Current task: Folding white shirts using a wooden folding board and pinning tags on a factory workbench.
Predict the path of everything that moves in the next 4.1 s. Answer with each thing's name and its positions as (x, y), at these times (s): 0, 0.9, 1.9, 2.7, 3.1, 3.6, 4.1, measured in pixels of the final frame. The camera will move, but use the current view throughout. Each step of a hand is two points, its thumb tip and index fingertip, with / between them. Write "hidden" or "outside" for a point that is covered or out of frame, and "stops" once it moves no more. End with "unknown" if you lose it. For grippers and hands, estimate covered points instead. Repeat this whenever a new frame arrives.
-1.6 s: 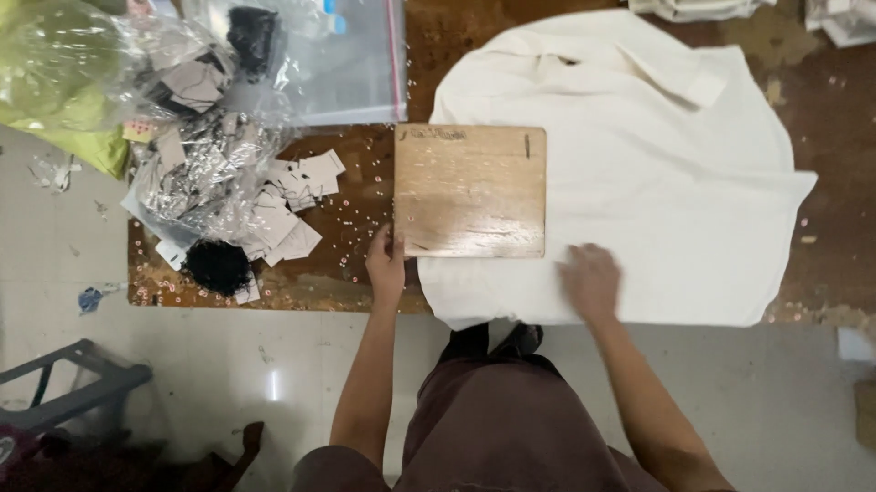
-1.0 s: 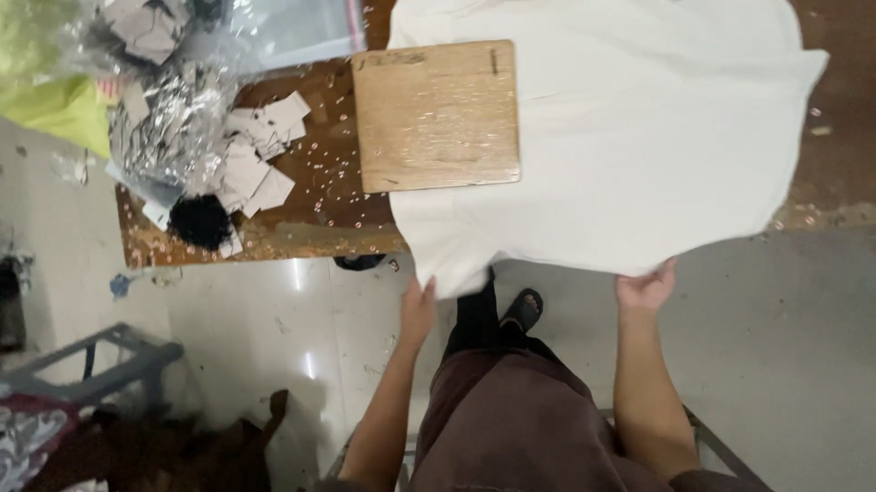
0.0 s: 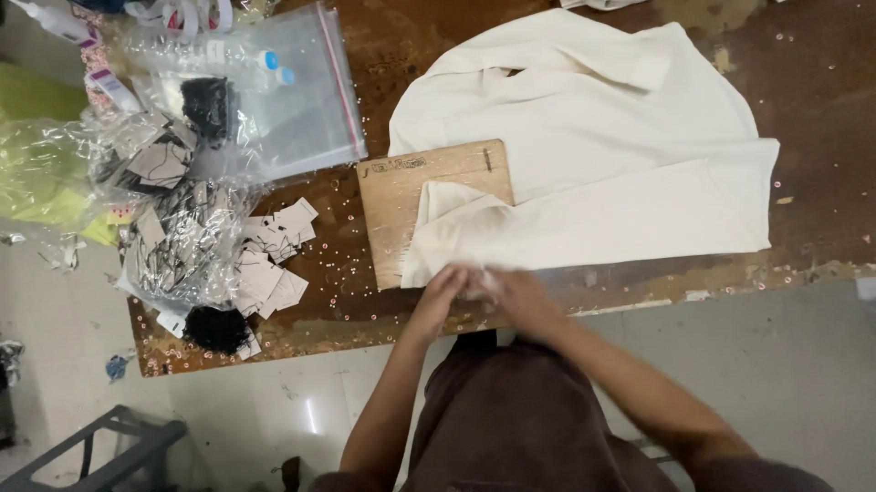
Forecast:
white long-sleeved shirt: (582, 150) (592, 143) (578, 184) (570, 205) (586, 195) (570, 208) (548, 208)
left hand: (470, 274)/(468, 265) (449, 152)/(443, 150) (438, 202)/(431, 203) (448, 254)/(440, 259) (469, 253)/(458, 227) (686, 245)/(679, 208) (679, 260)/(678, 260)
right hand: (494, 315)/(488, 277) (617, 84)/(604, 68) (696, 222)/(697, 209) (518, 236)/(517, 224) (545, 220)/(547, 198) (764, 145)/(781, 108) (690, 139)/(676, 145)

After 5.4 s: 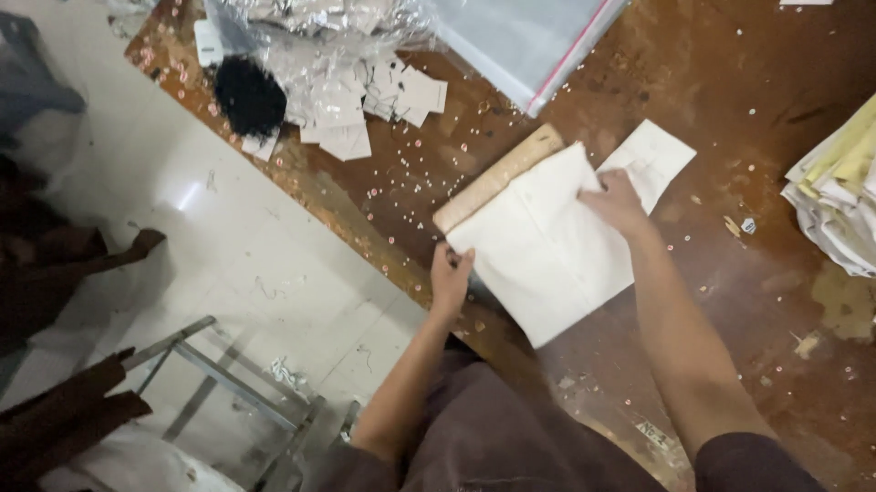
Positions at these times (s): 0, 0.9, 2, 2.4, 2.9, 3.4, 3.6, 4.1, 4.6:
wooden folding board: (498, 178) (630, 306) (723, 354) stops
white long-sleeved shirt: (547, 246) (546, 246) (537, 220) (537, 220) (537, 220) (537, 220) (537, 220) (540, 230) (553, 237)
paper hang tag with string: hidden hidden hidden hidden (387, 110) (534, 243) (567, 277) (614, 369) (588, 384)
white paper hang tag: hidden hidden (427, 97) (443, 87) (436, 129) (428, 176) stops
left hand: (466, 252)/(456, 250) (513, 339)/(495, 325) (426, 184)/(420, 172) (429, 100)/(423, 69) (403, 126)/(387, 111) (518, 258)/(511, 260) (569, 302)/(563, 294) (528, 316)/(533, 305) (537, 324)/(544, 318)
right hand: (575, 197)/(588, 185) (590, 338)/(588, 342) (491, 242)/(516, 211) (509, 240)/(530, 211) (522, 264)/(541, 233) (543, 331)/(571, 289) (545, 340)/(537, 335) (660, 365)/(659, 373) (553, 334)/(547, 330)

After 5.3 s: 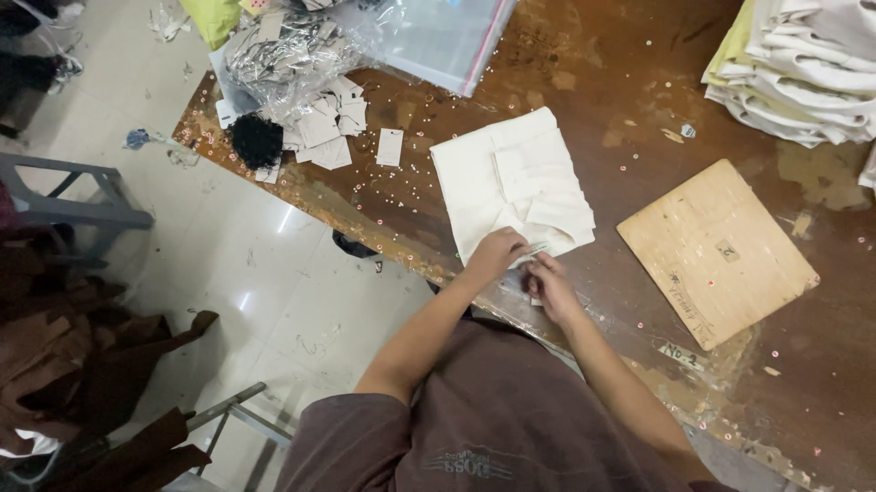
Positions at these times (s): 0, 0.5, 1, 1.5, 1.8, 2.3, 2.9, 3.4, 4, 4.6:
white long-sleeved shirt: (512, 187) (513, 191) (513, 191) (513, 191) (513, 191) (513, 191) (514, 184) (508, 154) (624, 155) outside
paper hang tag with string: hidden hidden (539, 278) (538, 282) (536, 283) (534, 280) (535, 228) (537, 189) (616, 199) outside
left hand: (529, 248)/(528, 247) (514, 230)/(515, 224) (531, 260)/(546, 244) (533, 262)/(543, 240) (534, 260)/(544, 238) (543, 258)/(547, 237) (485, 261)/(499, 235) (462, 197)/(435, 182) (589, 171)/(568, 149) outside
right hand: (530, 268)/(529, 253) (550, 274)/(545, 267) (547, 258)/(544, 257) (540, 260)/(536, 262) (541, 259)/(537, 260) (546, 260)/(541, 259) (531, 260)/(538, 248) (564, 164)/(589, 166) (660, 173)/(670, 160) outside

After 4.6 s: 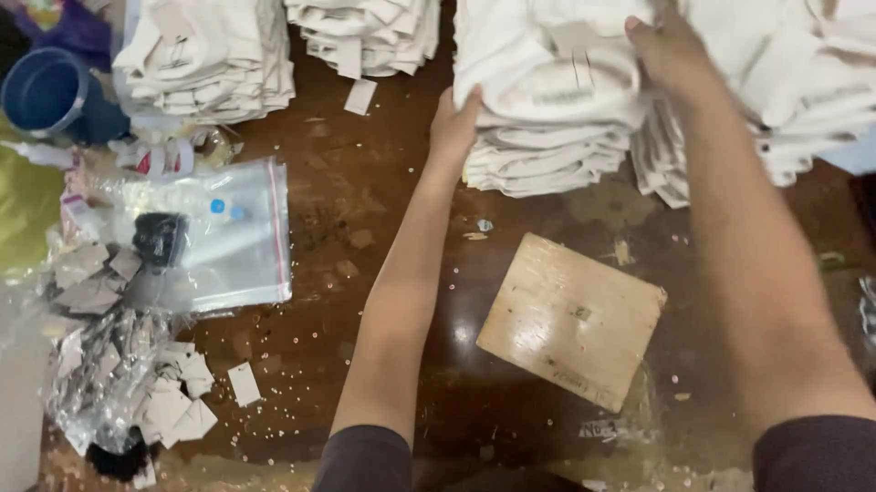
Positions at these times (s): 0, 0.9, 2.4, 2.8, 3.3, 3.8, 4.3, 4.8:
white long-sleeved shirt: hidden hidden outside outside outside outside (574, 414) outside
left hand: (474, 89)/(446, 80) outside outside outside outside (547, 482)/(547, 454) (553, 411)/(524, 379) outside
right hand: (636, 22)/(639, 21) outside outside outside outside outside (729, 463)/(720, 449) outside

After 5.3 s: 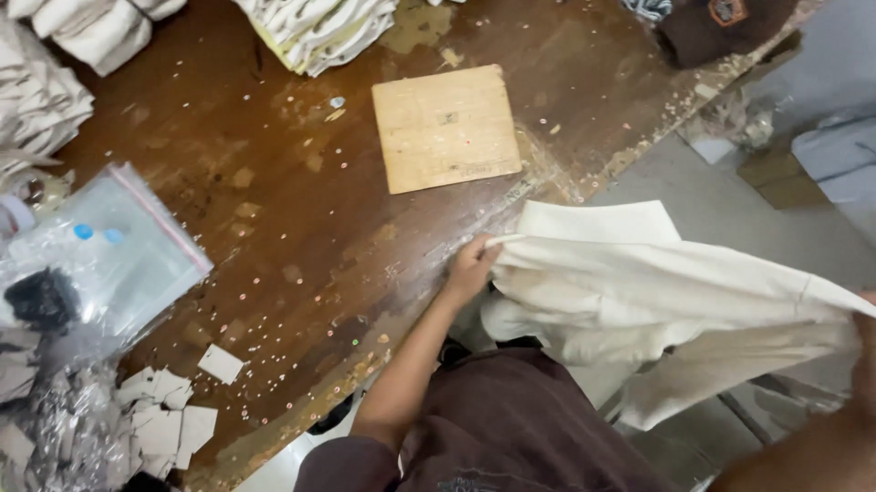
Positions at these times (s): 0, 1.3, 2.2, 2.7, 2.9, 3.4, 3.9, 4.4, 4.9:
wooden folding board: (446, 128) (446, 128) (446, 128) (488, 71) (513, 55) (526, 92) (391, 222) (322, 289) (301, 282)
white long-sleeved shirt: (657, 301) (407, 240) (408, 190) stops
left hand: (503, 253)/(501, 254) (353, 322)/(332, 315) (361, 187)/(340, 172) (443, 187)/(424, 166) (432, 191)/(415, 173) (365, 311)/(338, 304) (296, 387)/(291, 372) (307, 381)/(290, 382) (307, 403)/(293, 403)
right hand: (813, 332)/(803, 333) (412, 210)/(408, 183) (489, 99)/(489, 75) (493, 79)/(496, 72) (533, 41)/(542, 36) (584, 121)/(584, 128) (416, 169)/(435, 175) (358, 289)/(346, 268) (545, 269)/(548, 252)

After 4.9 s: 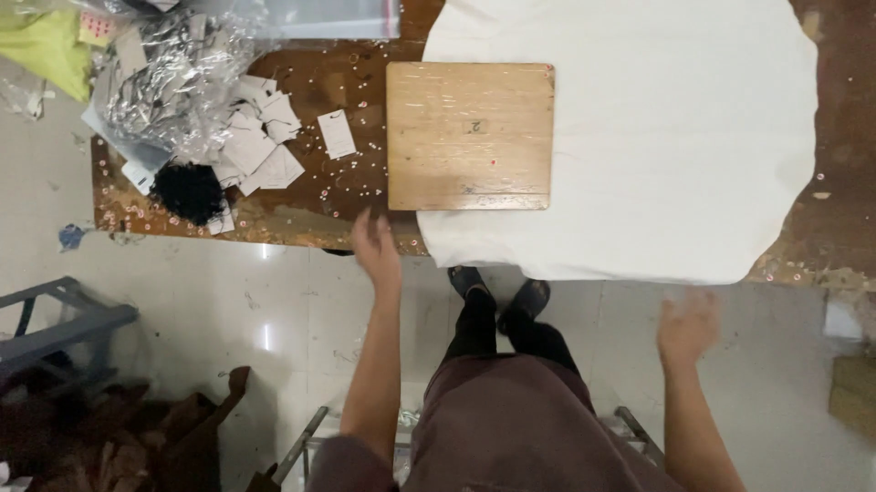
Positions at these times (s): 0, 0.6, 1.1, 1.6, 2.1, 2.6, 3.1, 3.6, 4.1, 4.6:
white long-sleeved shirt: (616, 130) (628, 172) (649, 107) (651, 91) (644, 90) (635, 80) (644, 96) (611, 135) (636, 133) (620, 145)
left hand: (383, 230)/(370, 220) (471, 312)/(458, 300) (464, 204)/(435, 174) (484, 217)/(482, 208) (489, 187)/(480, 162) outside (513, 83)/(504, 74) (490, 149)/(483, 141) (482, 147)/(488, 142) (489, 154)/(471, 135)
right hand: (668, 303)/(688, 292) (698, 293)/(691, 286) (658, 205)/(677, 183) (518, 264)/(516, 231) (737, 134)/(741, 152) outside (760, 101)/(764, 85) outside (609, 274)/(607, 263) (507, 84)/(518, 58)

